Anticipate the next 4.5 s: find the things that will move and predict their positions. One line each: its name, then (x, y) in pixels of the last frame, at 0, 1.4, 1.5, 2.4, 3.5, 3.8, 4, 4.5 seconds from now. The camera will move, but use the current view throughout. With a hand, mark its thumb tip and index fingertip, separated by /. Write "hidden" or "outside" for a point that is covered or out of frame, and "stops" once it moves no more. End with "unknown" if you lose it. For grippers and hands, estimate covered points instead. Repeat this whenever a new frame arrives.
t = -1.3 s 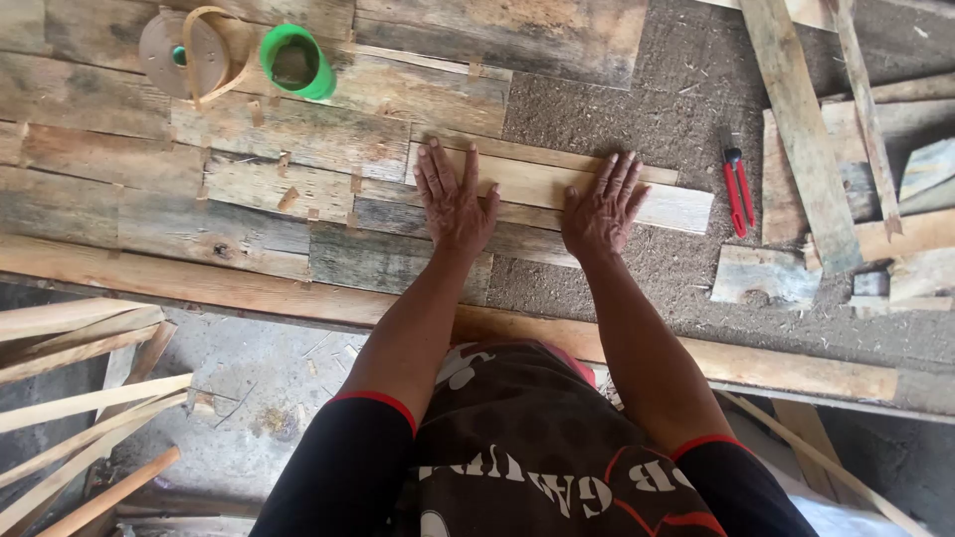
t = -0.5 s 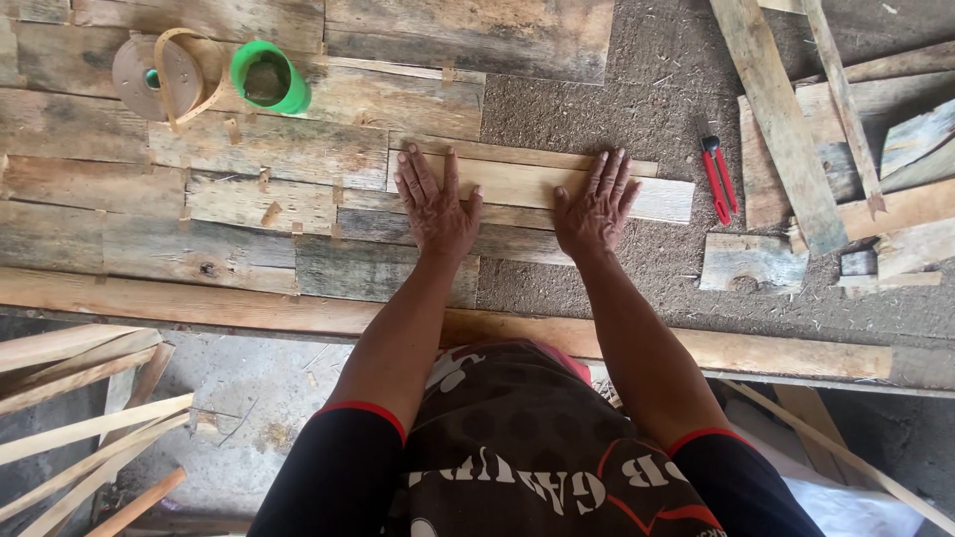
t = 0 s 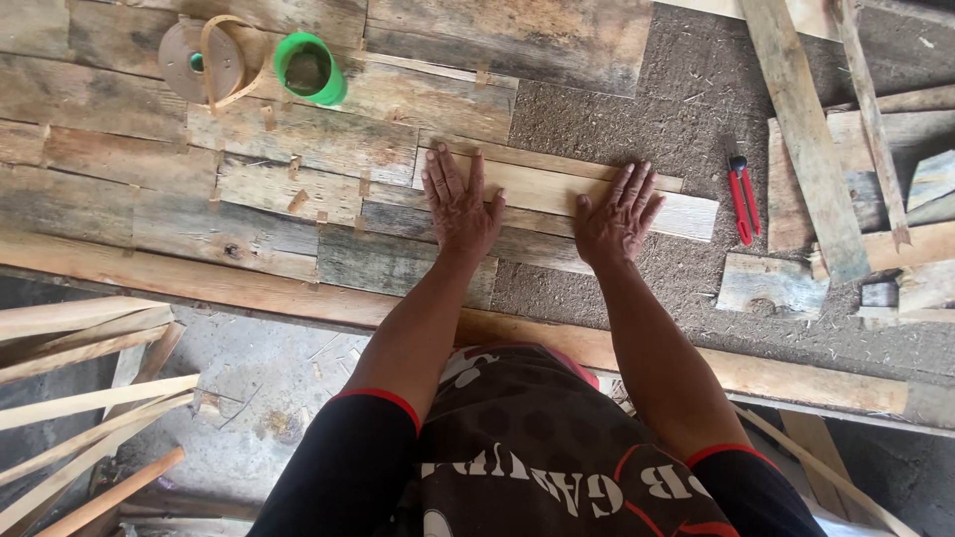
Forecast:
right hand: (582, 194)/(634, 165) (682, 214)/(714, 188) (678, 216)/(712, 191) (641, 204)/(671, 170) (639, 205)/(674, 173) stops

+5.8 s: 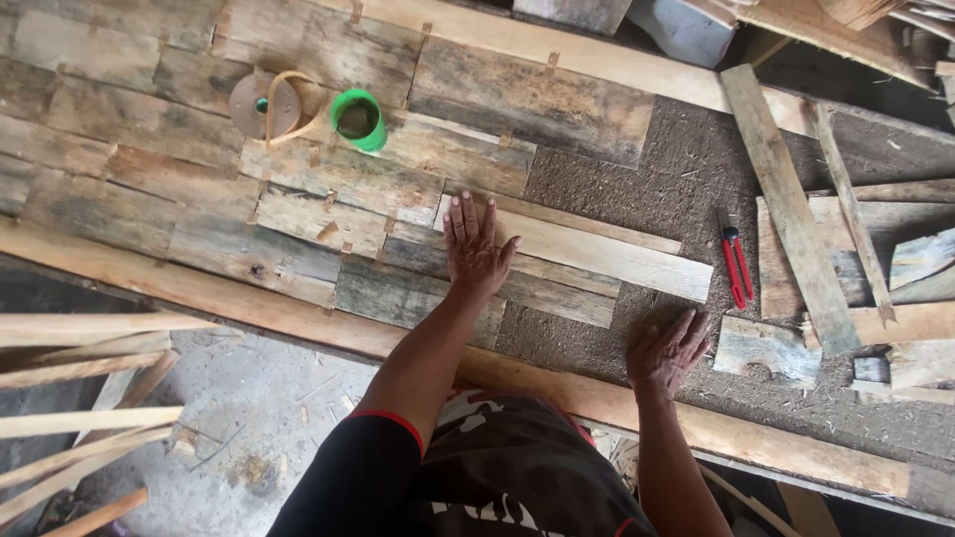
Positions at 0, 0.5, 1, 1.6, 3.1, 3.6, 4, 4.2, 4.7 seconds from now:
small brown tape piece: (330, 200) (330, 200) (330, 200) (330, 200) hidden hidden hidden (346, 184) (355, 210)
left hand: (519, 237)/(488, 196) (515, 246)/(478, 203) (472, 314)/(428, 258) (463, 418)/(415, 370) (403, 371)/(393, 370) (349, 217)/(350, 214) (364, 192)/(358, 189) (361, 190)/(360, 191) (361, 210)/(362, 212)
right hand: (653, 324)/(695, 309) (657, 344)/(697, 328) (657, 356)/(699, 339) (668, 350)/(713, 335) (636, 322)/(684, 276) (673, 304)/(678, 309) (604, 336)/(612, 342) (584, 325)/(589, 327) (415, 264)/(415, 254)

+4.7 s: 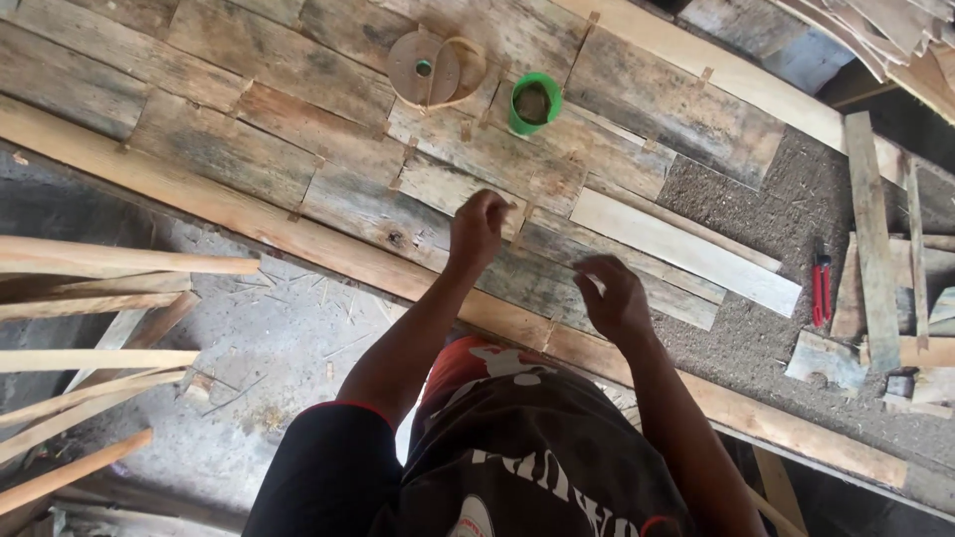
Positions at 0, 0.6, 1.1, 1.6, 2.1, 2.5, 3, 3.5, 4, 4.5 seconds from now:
small brown tape piece: (509, 206) (522, 271) (533, 286) (547, 291) (559, 283) (566, 282) (580, 283) (569, 297) (558, 305) (559, 300)
left hand: (498, 204)/(499, 207) (518, 265)/(515, 248) (518, 278)/(516, 260) (530, 287)/(532, 267) (535, 283)/(533, 276) (526, 273)/(523, 270) (543, 283)/(546, 284) (540, 297)/(537, 298) (549, 304)/(539, 304) (547, 311)/(540, 309)
right hand: (577, 277)/(578, 266) (531, 264)/(530, 265) (531, 281)/(531, 285) (537, 291)/(540, 282) (551, 285)/(558, 263) (559, 281)/(569, 255) (566, 280)/(577, 244) (557, 287)/(563, 256) (554, 294)/(554, 267) (553, 297)/(552, 278)

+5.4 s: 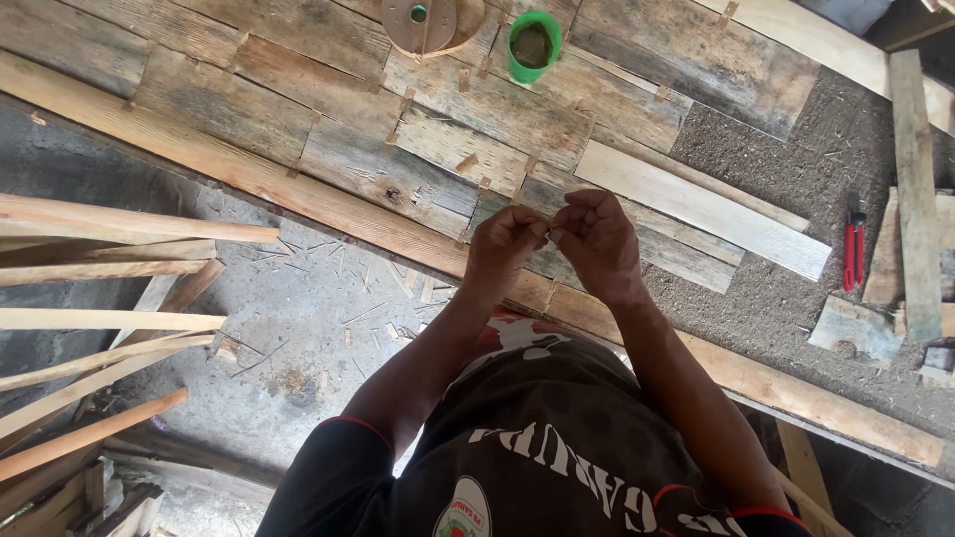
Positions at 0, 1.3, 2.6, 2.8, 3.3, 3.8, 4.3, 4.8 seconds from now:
green plastic cup with sponge: (533, 46) (533, 46) (533, 46) (537, 47) (547, 71) (571, 130) (555, 145) (555, 145)
small brown tape piece: (548, 228) (553, 201) hidden hidden hidden hidden hidden hidden
left hand: (541, 227)/(543, 225) (545, 218)/(548, 211) (525, 95)/(493, 41) (549, 80)/(517, 2) (555, 97)/(532, 13) (576, 162)/(567, 78) (447, 106)/(452, 99) (453, 91)/(454, 89)
right hand: (555, 234)/(567, 200) (570, 217)/(589, 195) (665, 371)/(656, 371) (673, 379)/(669, 385) (672, 404)/(698, 403) (647, 395)/(648, 400) (647, 393)/(651, 404) (632, 362)/(638, 358)

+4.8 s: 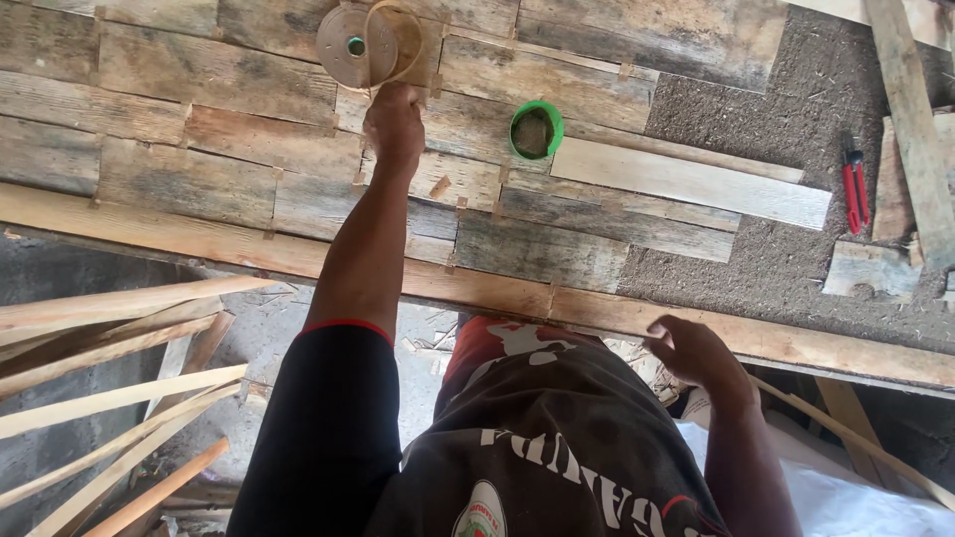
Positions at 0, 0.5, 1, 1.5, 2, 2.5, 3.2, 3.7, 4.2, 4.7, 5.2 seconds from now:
small brown tape piece: hidden (522, 170) (522, 205) (524, 157) (520, 158) (529, 157) (527, 157) (512, 153) (514, 161) (572, 200) (706, 224)
left hand: (415, 103)/(415, 102) (506, 164)/(510, 163) (513, 194)/(517, 197) (506, 159)/(507, 165) (519, 154)/(484, 154) (516, 153)/(480, 150) (513, 156)/(494, 130) (508, 151)/(488, 125) (501, 165)/(474, 142) (566, 200)/(549, 175) (636, 218)/(651, 194)
right hand: (645, 345)/(651, 339) (545, 193)/(541, 180) (530, 196)/(527, 195) (537, 157)/(547, 141) (530, 156)/(550, 140) (547, 158)/(564, 143) (540, 156)/(557, 136) (529, 203)/(516, 148) (546, 170)/(548, 145) (586, 206)/(586, 207) (719, 230)/(720, 229)

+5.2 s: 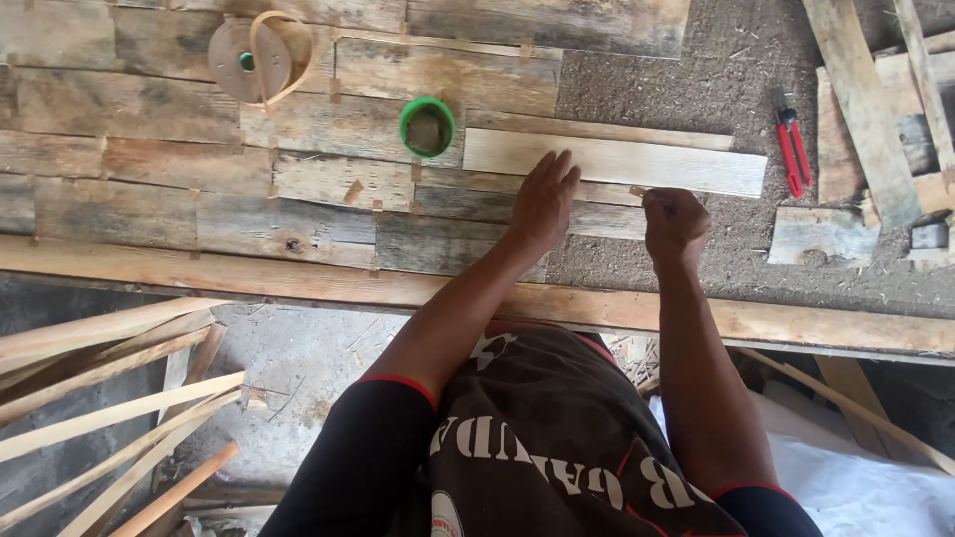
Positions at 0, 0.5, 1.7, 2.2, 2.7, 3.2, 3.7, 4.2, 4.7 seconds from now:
small brown tape piece: (637, 191) (650, 173) (588, 138) stops
left hand: (561, 193)/(573, 166) (575, 180)/(580, 160) (575, 183)/(580, 168) (565, 194)/(581, 136) (567, 183)/(577, 135) (564, 177)/(576, 138) (568, 179)/(576, 140) (563, 179)/(585, 136) (563, 187)/(569, 139)
right hand: (649, 196)/(652, 195) (666, 177)/(670, 175) (601, 142)/(608, 155) (595, 144)/(601, 159) (591, 147)/(605, 166) (624, 179)/(600, 138) (613, 190)/(607, 145) (612, 178)/(597, 142) (612, 192)/(609, 143)

